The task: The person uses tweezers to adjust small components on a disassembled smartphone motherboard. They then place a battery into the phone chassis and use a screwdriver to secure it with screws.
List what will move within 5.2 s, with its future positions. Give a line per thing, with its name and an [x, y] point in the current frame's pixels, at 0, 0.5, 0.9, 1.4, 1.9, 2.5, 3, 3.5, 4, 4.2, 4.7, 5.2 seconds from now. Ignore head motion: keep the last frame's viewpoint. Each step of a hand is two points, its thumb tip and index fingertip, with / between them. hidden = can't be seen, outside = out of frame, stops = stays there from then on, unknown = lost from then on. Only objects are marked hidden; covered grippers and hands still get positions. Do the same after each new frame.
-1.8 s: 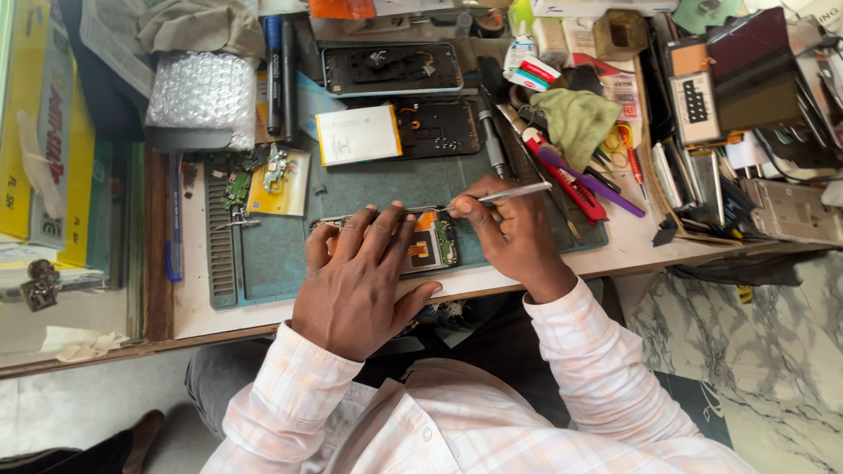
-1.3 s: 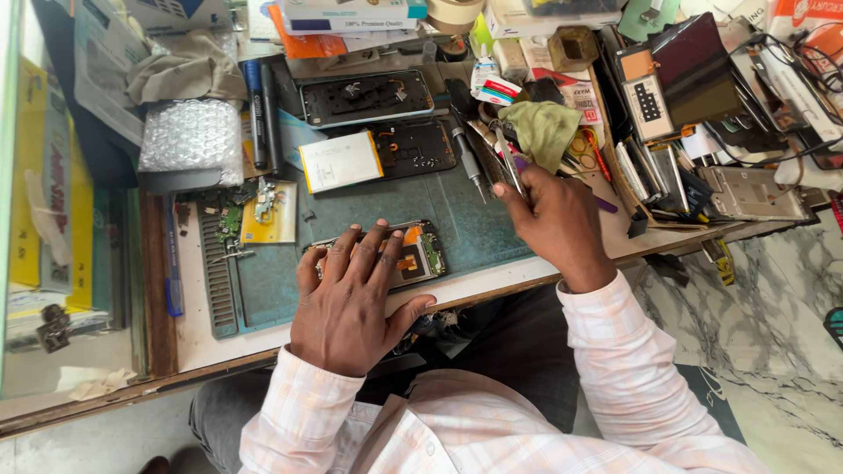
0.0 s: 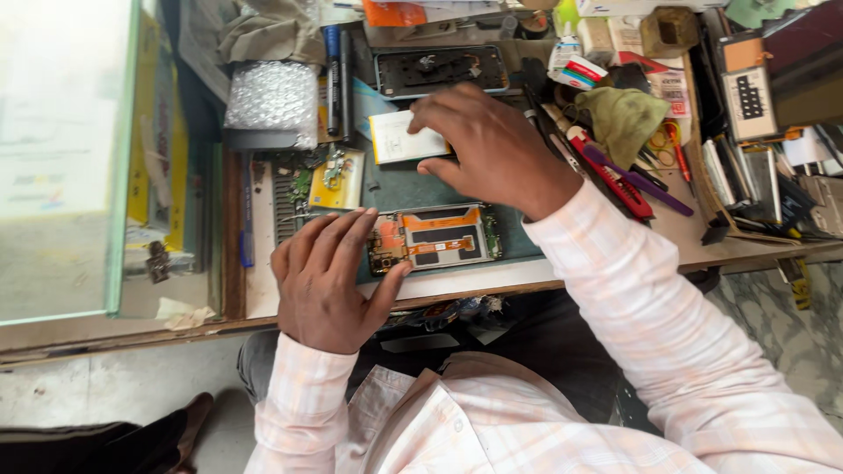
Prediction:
white phone battery with yellow edges: [408, 136] [406, 133] [421, 88] [510, 151] [486, 250] [467, 285] [515, 212] [449, 235] [441, 241] stops
left hand: [407, 265]/[367, 211] [408, 264]/[366, 210] [405, 265]/[364, 212] [404, 269]/[361, 212] [450, 289]/[461, 262] [441, 309]/[451, 306] [365, 268]/[350, 240] [367, 255]/[352, 245] [367, 254]/[351, 259] [368, 255]/[352, 259] [370, 254]/[355, 257] [373, 255]/[354, 249]
right hand: [422, 169]/[419, 130] [412, 164]/[400, 117] [419, 136]/[402, 46] [507, 199]/[536, 97] [492, 295]/[519, 207] [478, 322]/[480, 253] [520, 259]/[535, 199] [462, 274]/[458, 222] [460, 277]/[452, 229] [459, 279]/[451, 231] [458, 281]/[450, 222] [465, 275]/[445, 196]

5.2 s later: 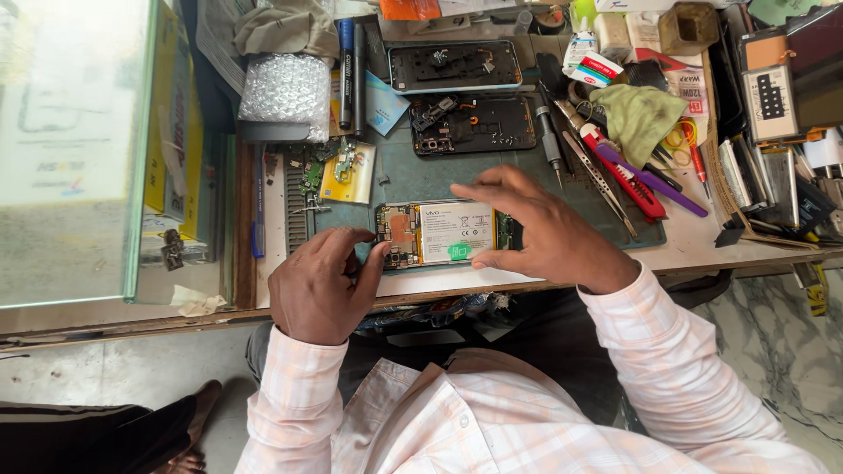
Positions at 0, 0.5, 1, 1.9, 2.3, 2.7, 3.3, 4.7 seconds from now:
white phone battery with yellow edges: [456, 232] [465, 213] [461, 291] [469, 303] [465, 310] [461, 314] [471, 322] [467, 322]
open smartphone chassis with motherboard: [443, 233] [448, 209] [456, 276] [471, 288] [465, 293] [460, 298] [466, 306] [466, 305]
left hand: [385, 246]/[367, 240] [410, 266]/[359, 196] [436, 297]/[431, 255] [443, 310]/[441, 267] [439, 308]/[437, 267] [421, 291]/[438, 270] [419, 285]/[444, 264] [432, 283]/[452, 275]
right hand: [477, 268]/[458, 189] [469, 202]/[461, 183] [485, 279]/[477, 253] [489, 286]/[474, 268] [483, 286]/[469, 266] [473, 291]/[462, 266] [480, 310]/[484, 284] [475, 307]/[482, 285]

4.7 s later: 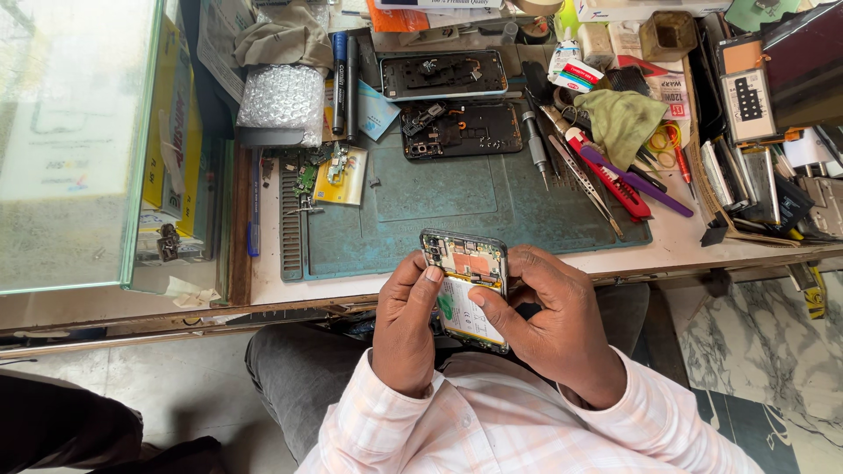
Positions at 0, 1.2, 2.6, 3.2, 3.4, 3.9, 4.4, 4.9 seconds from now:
white phone battery with yellow edges: [469, 309] [478, 296] [478, 302] [476, 300] [476, 298] [480, 305] [492, 298] [450, 255]
open smartphone chassis with motherboard: [468, 294] [480, 280] [478, 285] [475, 284] [471, 281] [479, 288] [490, 280] [440, 243]
left hand: [434, 273]/[454, 265] [460, 289]/[454, 263] [462, 291]/[455, 264] [457, 283]/[458, 259] [450, 278]/[452, 252] [462, 284]/[466, 261] [471, 302]/[468, 250] [434, 266]/[409, 230]
right hand: [476, 294]/[482, 273] [492, 277]/[483, 263] [494, 272]/[485, 264] [485, 268]/[475, 254] [485, 270]/[469, 248] [486, 265]/[477, 254] [497, 261]/[483, 244] [469, 303]/[486, 212]

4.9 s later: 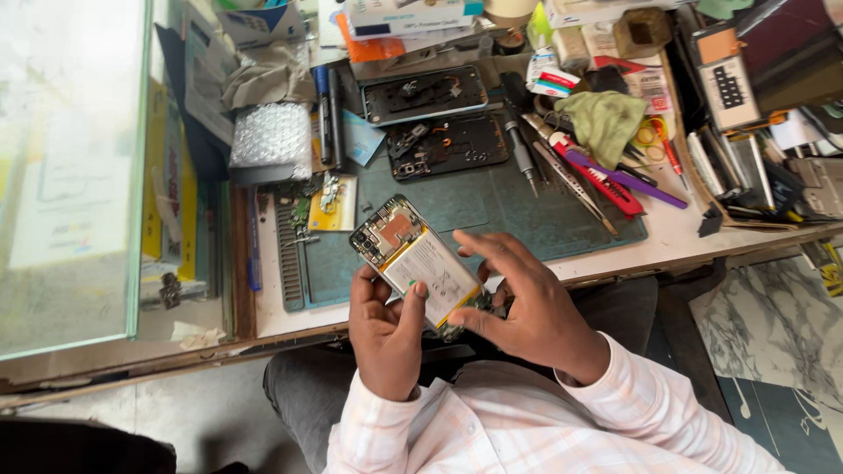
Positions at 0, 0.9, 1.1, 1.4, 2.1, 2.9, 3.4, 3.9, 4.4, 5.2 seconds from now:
white phone battery with yellow edges: [429, 278] [451, 225] [445, 231] stops
open smartphone chassis with motherboard: [419, 267] [441, 227] [436, 233] stops
small black speaker module: [410, 140] [410, 140] [410, 140] [410, 140] [402, 150] [405, 141] [458, 164] [512, 188] [492, 212] [492, 218]
left hand: [419, 288]/[393, 256] [398, 292]/[391, 278] [384, 269]/[380, 263] [389, 269]/[385, 264] [393, 273]/[385, 264] [394, 272]/[386, 266] [402, 281]/[298, 243] [448, 277]/[425, 223] [481, 272]/[467, 225] [489, 274]/[471, 224]
right hand: [453, 323]/[463, 233] [483, 262]/[454, 175] [482, 262]/[446, 185] [476, 267]/[435, 202] [411, 158]/[409, 149] [412, 139]/[409, 132] [471, 180]/[468, 172] [517, 206]/[514, 183] [494, 219]/[485, 191] [493, 227]/[484, 195]

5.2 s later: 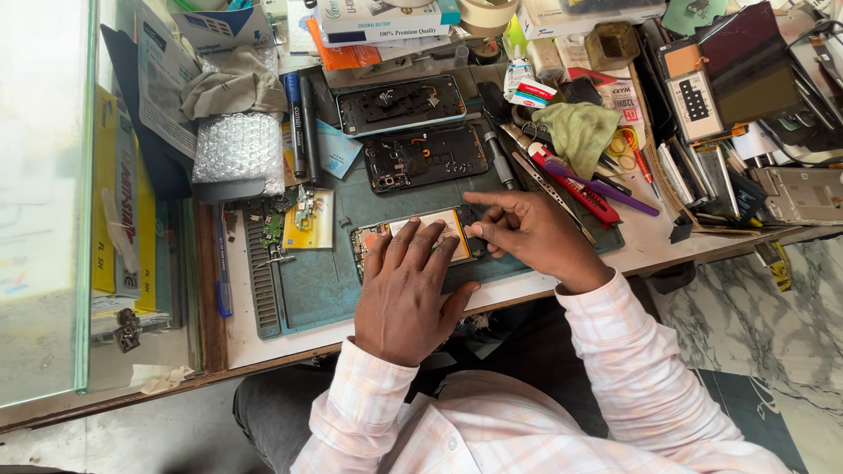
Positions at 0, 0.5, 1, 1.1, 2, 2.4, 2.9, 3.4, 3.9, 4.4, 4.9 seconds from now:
gray precision screwdriver: hidden hidden hidden hidden [504, 157] [512, 134] [492, 106] [474, 110] [475, 109] [492, 189] [479, 213]
left hand: [473, 286]/[452, 235] [491, 301]/[462, 227] [493, 300]/[464, 226] [497, 308]/[463, 224] [491, 322]/[465, 225] [488, 324]/[462, 227] [486, 323]/[460, 227] [486, 322]/[460, 227] [490, 325]/[461, 230] [447, 270]/[433, 232] [433, 267]/[432, 254]
right hand: [475, 234]/[464, 200] [482, 250]/[462, 209] [481, 248]/[466, 208] [483, 249]/[465, 207] [500, 169]/[506, 149] [510, 141]/[506, 121] [477, 119]/[503, 54] [461, 126]/[478, 80] [463, 124]/[482, 81] [482, 200]/[504, 136] [470, 219]/[489, 157]

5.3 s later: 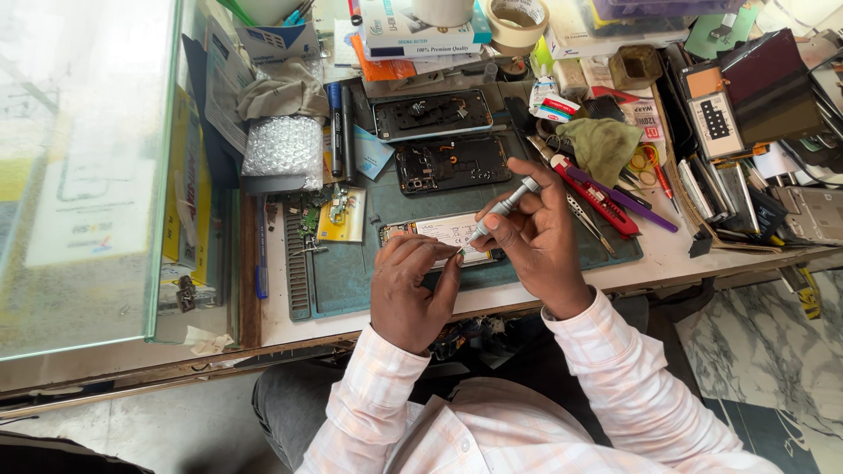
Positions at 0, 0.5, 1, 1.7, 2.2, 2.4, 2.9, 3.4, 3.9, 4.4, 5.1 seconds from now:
right hand: [490, 221]/[513, 163] [484, 233]/[509, 173] [492, 228]/[520, 168] [493, 231]/[520, 169] [498, 228]/[528, 166] [495, 230]/[525, 167] [499, 233]/[531, 167] [500, 236]/[531, 170] [495, 239]/[523, 181] [490, 243]/[525, 185] [493, 240]/[527, 187]

